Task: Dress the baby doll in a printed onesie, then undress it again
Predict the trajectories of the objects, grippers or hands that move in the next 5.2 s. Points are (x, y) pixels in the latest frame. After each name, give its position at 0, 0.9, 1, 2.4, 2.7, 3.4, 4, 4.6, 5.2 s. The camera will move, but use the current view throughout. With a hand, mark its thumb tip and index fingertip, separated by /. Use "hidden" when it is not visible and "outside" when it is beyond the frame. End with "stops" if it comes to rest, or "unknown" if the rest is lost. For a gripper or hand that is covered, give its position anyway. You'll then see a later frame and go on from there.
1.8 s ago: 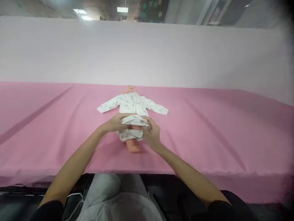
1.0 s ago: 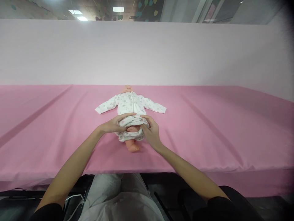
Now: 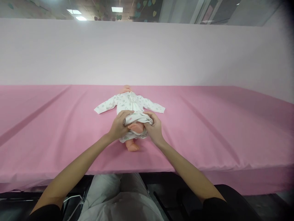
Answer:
left hand: (133, 124)/(133, 113) (142, 139)/(147, 130) (144, 143)/(149, 133) (137, 112)/(139, 114) (132, 104)/(131, 100) (100, 99)/(98, 96) (117, 101)/(116, 97) (126, 120)/(130, 122) (126, 113)/(130, 114)
right hand: (144, 121)/(143, 114) (145, 118)/(142, 113) (145, 118)/(142, 113) (133, 102)/(135, 101) (135, 98)/(137, 100) (165, 97)/(166, 97) (146, 102)/(146, 101) (138, 119)/(134, 121) (135, 109)/(135, 111)

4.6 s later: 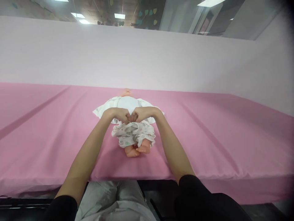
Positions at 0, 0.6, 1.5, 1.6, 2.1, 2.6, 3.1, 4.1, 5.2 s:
white printed baby pants: (134, 133) (134, 129) (135, 127) (135, 127) (134, 125) stops
left hand: (126, 124)/(129, 126) (126, 117)/(130, 118) (130, 111)/(127, 112) (130, 111)/(128, 113) (124, 109)/(118, 110) (118, 113)/(120, 109) (114, 121)/(116, 119) (113, 116)/(113, 116) (120, 120)/(117, 117)
right hand: (138, 124)/(134, 125) (135, 113)/(135, 115) (134, 113)/(133, 113) (133, 112)/(133, 110) (137, 108)/(141, 108) (143, 112)/(140, 108) (147, 121)/(143, 118) (144, 117)/(142, 116) (136, 104)/(135, 108)

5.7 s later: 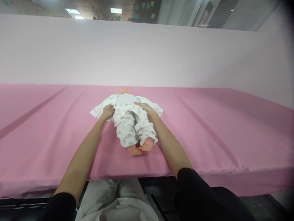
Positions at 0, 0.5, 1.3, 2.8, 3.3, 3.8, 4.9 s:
left hand: (114, 112)/(115, 109) (115, 106)/(112, 106) unknown
right hand: (134, 103)/(135, 106) (132, 104)/(134, 106) (139, 108)/(139, 111) (136, 106)/(135, 104) (139, 105)/(138, 104) (140, 105)/(136, 104) (137, 101)/(138, 101)

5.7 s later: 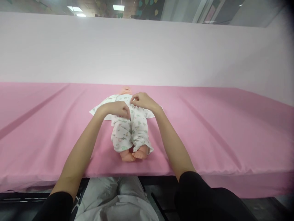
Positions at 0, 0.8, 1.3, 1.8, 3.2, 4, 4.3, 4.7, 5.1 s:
left hand: (128, 118)/(129, 119) (131, 129)/(135, 130) (124, 104)/(127, 100) (107, 102)/(104, 102) (129, 103)/(125, 107) (130, 91)/(131, 92) (129, 92)/(130, 92) (129, 93)/(130, 92) (127, 94)/(129, 92)
right hand: (132, 103)/(131, 105) (147, 99)/(147, 100) (156, 107)/(157, 107) unknown

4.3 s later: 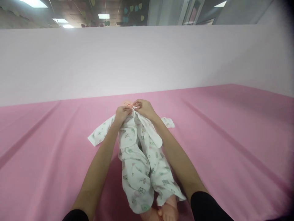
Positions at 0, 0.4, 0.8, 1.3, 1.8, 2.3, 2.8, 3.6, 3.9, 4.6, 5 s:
left hand: (133, 109)/(133, 109) (132, 111)/(133, 109) (130, 112)/(132, 109) (132, 109)/(132, 108) (132, 113)/(132, 106) (130, 117)/(132, 121) (134, 119)/(136, 120) (137, 116)/(136, 113) (136, 117)/(135, 112) (137, 133)/(135, 131) (136, 130)/(135, 133)
right hand: (135, 108)/(133, 106) (136, 110)/(133, 108) (135, 111)/(133, 107) (134, 112)/(133, 108) (133, 110)/(133, 109) (135, 121)/(136, 120) (139, 118)/(141, 120) (136, 120)/(137, 120) (138, 119)/(139, 119) (139, 133)/(146, 130) (143, 133)/(147, 134)

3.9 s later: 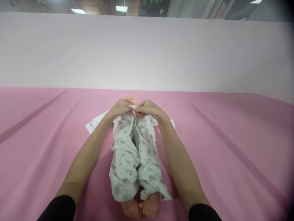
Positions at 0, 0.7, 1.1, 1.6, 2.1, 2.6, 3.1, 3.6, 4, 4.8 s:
left hand: (134, 111)/(135, 105) (132, 126)/(131, 124) (132, 123)/(130, 126) (136, 118)/(136, 120) (136, 116)/(134, 109) (135, 116)/(132, 111) (138, 116)/(137, 113) (130, 122)/(133, 119) (130, 127)/(132, 127) (118, 137)/(119, 139)
right hand: (136, 113)/(137, 113) (134, 126)/(141, 124) (139, 127)/(142, 128) (139, 118)/(142, 120) (140, 119)/(139, 119) (136, 120)/(136, 119) (134, 121)/(136, 120) (133, 122)/(136, 121) (135, 126)/(138, 130) (134, 142)/(136, 149)

